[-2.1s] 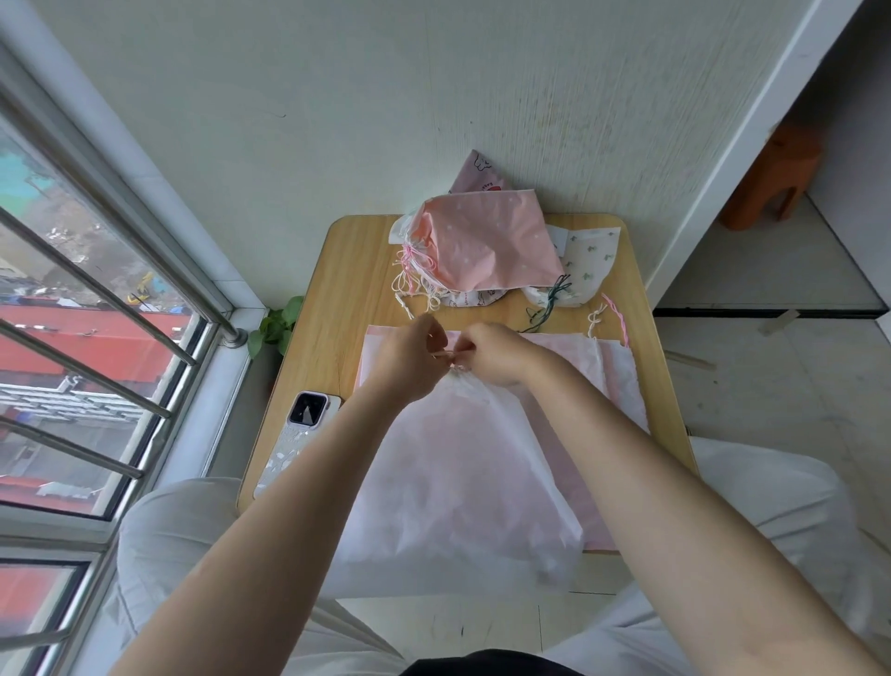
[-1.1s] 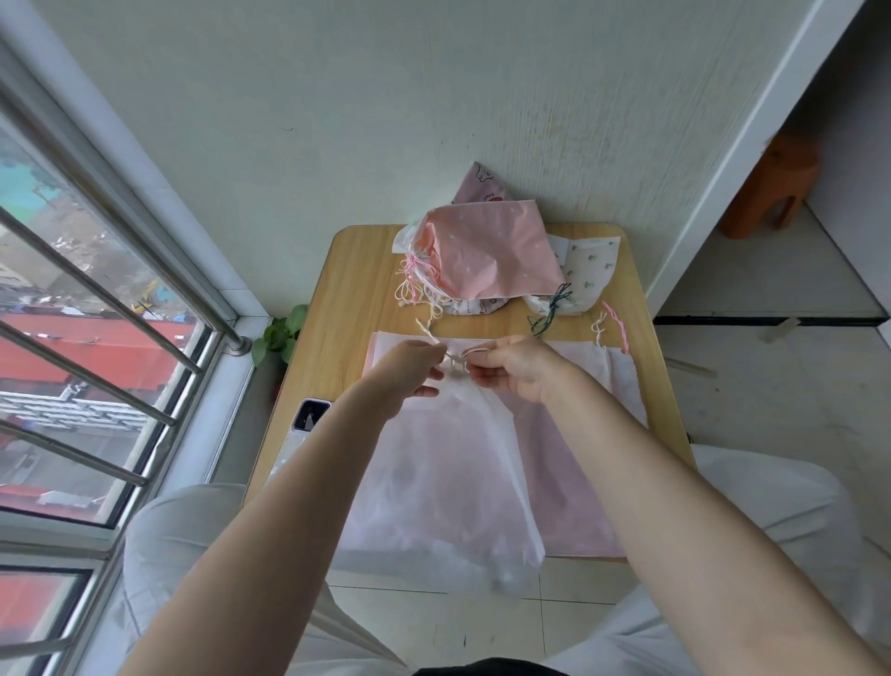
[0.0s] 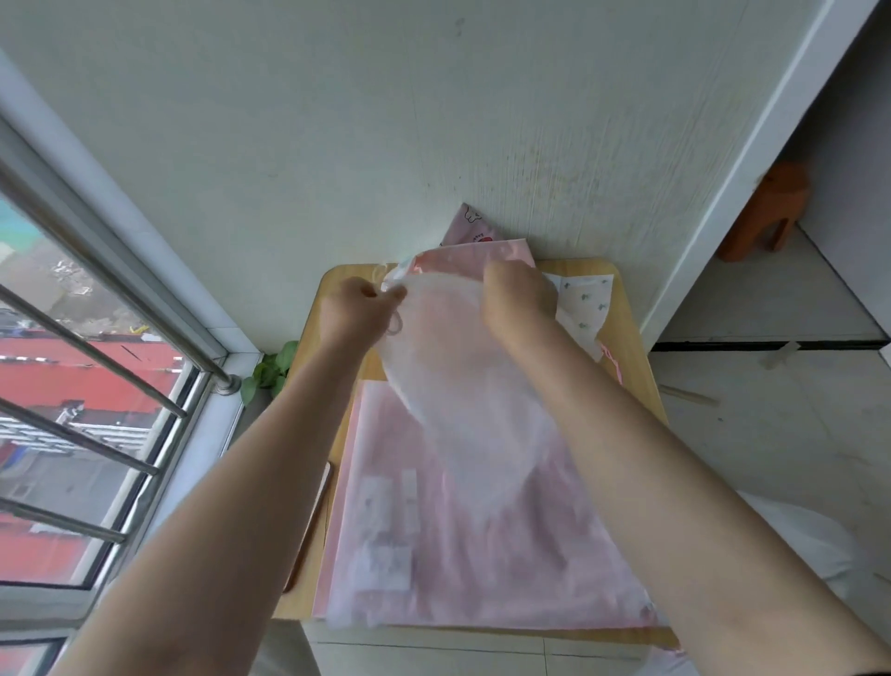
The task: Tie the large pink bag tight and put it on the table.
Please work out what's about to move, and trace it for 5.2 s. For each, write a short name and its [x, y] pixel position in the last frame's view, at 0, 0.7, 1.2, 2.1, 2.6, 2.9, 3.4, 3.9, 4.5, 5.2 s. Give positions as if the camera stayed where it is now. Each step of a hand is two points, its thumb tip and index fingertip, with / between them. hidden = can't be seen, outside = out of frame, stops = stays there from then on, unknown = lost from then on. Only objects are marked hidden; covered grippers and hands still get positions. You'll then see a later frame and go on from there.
translucent white drawstring bag: [466, 376] [473, 296] stops
translucent white drawstring bag with labels: [480, 530] [480, 530] [485, 509] [456, 556] [452, 595] stops
left hand: [398, 287]/[380, 309] [397, 368]/[409, 358] [454, 457]/[428, 392] [424, 418]/[420, 441] [416, 390]/[411, 403] [395, 383]/[398, 384] [354, 364]/[364, 369] [392, 386]/[386, 397] [382, 404]/[404, 400] [383, 394]/[381, 415]
right hand: [507, 298]/[497, 271] [440, 367]/[479, 376] [521, 410]/[510, 386] [521, 357]/[519, 360] [397, 396]/[403, 366] [434, 410]/[448, 411] [462, 410]/[468, 417] [516, 407]/[529, 415] [519, 425]/[504, 410] [526, 415]/[533, 423]

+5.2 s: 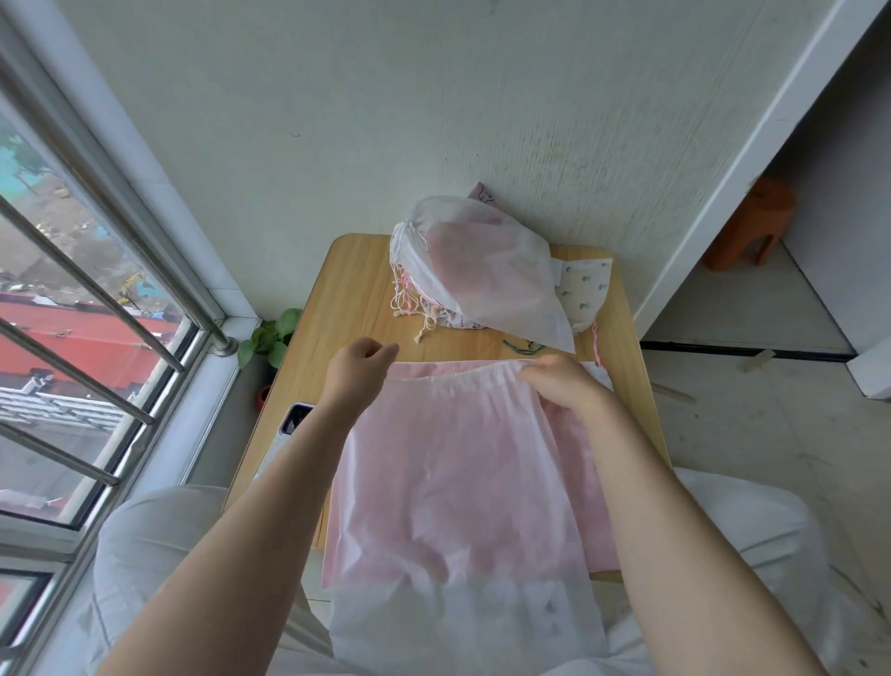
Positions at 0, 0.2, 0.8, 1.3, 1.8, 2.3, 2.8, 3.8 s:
translucent white drawstring bag with labels: [457, 513] [475, 504] [474, 501] [470, 505] [461, 508] [458, 524] stops
left hand: [393, 344]/[390, 364] [361, 331]/[372, 348] [287, 320]/[297, 327] [395, 345]/[351, 360] [341, 332]/[338, 345] [381, 351]/[394, 369] [383, 343]/[354, 318] [458, 363]/[463, 382]
right hand: [525, 374]/[531, 381] [538, 333]/[521, 354] [589, 331]/[605, 336] [532, 344]/[560, 371] [540, 340]/[538, 348] [519, 342]/[520, 361] [506, 346]/[507, 357] [473, 332]/[469, 352]

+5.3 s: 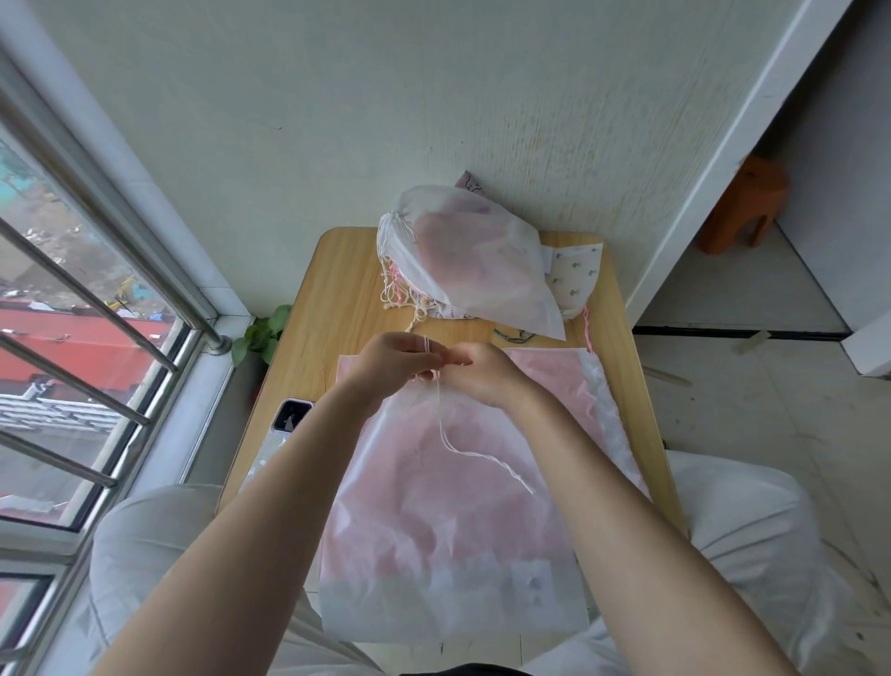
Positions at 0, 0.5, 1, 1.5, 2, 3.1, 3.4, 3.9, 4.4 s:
left hand: [437, 363]/[443, 359] [429, 365]/[434, 358] [416, 335]/[426, 342] [405, 343]/[415, 355] [395, 345]/[402, 355] [428, 378]/[421, 378] [429, 365]/[395, 379] [422, 371]/[396, 379] [422, 349]/[436, 354]
right hand: [436, 368]/[435, 376] [446, 365]/[433, 382] [453, 372]/[429, 366] [480, 306]/[475, 289] [460, 360]/[486, 368] [448, 356]/[452, 357] [453, 354]/[456, 359] [462, 358]/[468, 368] [460, 376]/[480, 391]

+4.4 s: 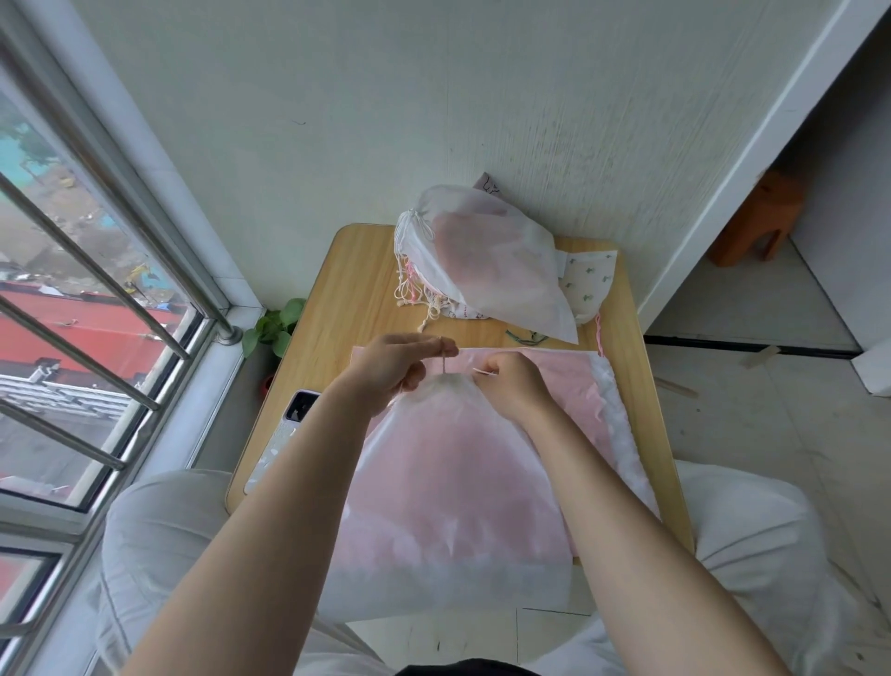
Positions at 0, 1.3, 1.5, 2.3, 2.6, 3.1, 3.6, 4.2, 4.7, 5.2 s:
translucent white drawstring bag with labels: [448, 496] [443, 502] [446, 502] [451, 502] [451, 501] [452, 498] [445, 487] [430, 482] [427, 471] [474, 222]
left hand: [436, 346]/[450, 351] [435, 356]/[440, 367] [448, 360]/[450, 368] [458, 365]/[456, 362] [454, 361]/[455, 370] [452, 354]/[439, 344] [455, 348]/[452, 351] [418, 352]/[392, 366] [464, 367]/[451, 347] [400, 187]/[393, 212]
right hand: [472, 375]/[492, 391] [475, 363]/[473, 365] [455, 366]/[464, 346] [458, 365]/[462, 356] [460, 360]/[454, 359] [461, 364]/[461, 370] [455, 360]/[456, 362] [476, 356]/[503, 362] [445, 317]/[466, 317] [514, 184]/[522, 143]

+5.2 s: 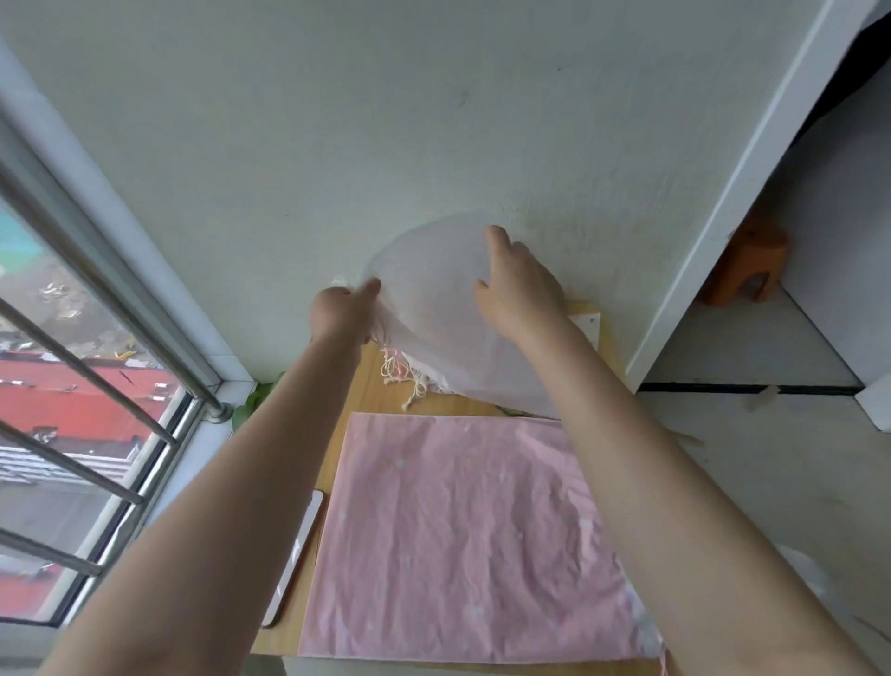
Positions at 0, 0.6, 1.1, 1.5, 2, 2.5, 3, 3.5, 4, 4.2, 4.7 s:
translucent white drawstring bag with labels: [452, 304] [468, 324] stops
large pink drawstring bag: [466, 532] [476, 540] [478, 596] [483, 605] [486, 617] [388, 620] [380, 603] [408, 590] [389, 592] [383, 593] [387, 587]
left hand: [376, 281]/[369, 307] [451, 492]/[433, 433] [454, 519]/[459, 462] [453, 541]/[455, 463] [494, 425]/[503, 430] [367, 410]/[372, 433] [269, 414]/[288, 441] [333, 411]/[340, 457] [340, 423]/[327, 448] [301, 429]/[295, 448] [336, 402]/[321, 414]
right hand: [486, 275]/[491, 236] [458, 478]/[472, 470] [457, 522]/[463, 517] [569, 446]/[586, 439] [533, 435]/[540, 440] [383, 434]/[358, 425] [432, 425]/[484, 438] [534, 398]/[546, 415] [503, 383]/[519, 400] [520, 389]/[530, 410] [447, 421]/[479, 436]

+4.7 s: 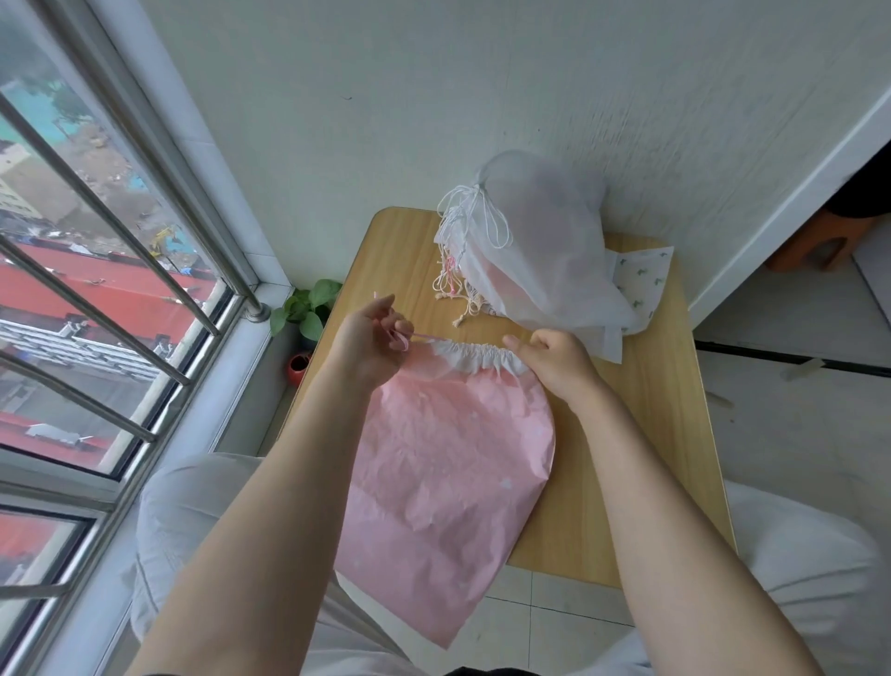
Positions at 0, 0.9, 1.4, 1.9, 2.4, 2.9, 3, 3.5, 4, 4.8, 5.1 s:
large pink drawstring bag: [443, 481] [485, 499] [487, 496] [495, 494] [500, 482] [473, 491] [473, 490] [475, 490] [477, 499] stops
left hand: [399, 304]/[385, 313] [429, 344]/[420, 360] [464, 346]/[437, 376] [484, 333]/[493, 340] [489, 340]/[504, 347] [459, 339]/[472, 356] [459, 341]/[470, 360] [460, 338]/[468, 355] [454, 333]/[457, 343] [452, 358]/[452, 346] [458, 340]/[453, 346]
right hand: [509, 338]/[542, 356] [530, 314]/[553, 331] [493, 310]/[521, 325] [482, 310]/[509, 332] [499, 304]/[494, 316] [437, 257]/[427, 212] [447, 269]/[429, 224] [461, 318]/[450, 325] [468, 418]/[470, 425] [455, 364]/[462, 373] [444, 362]/[454, 363]

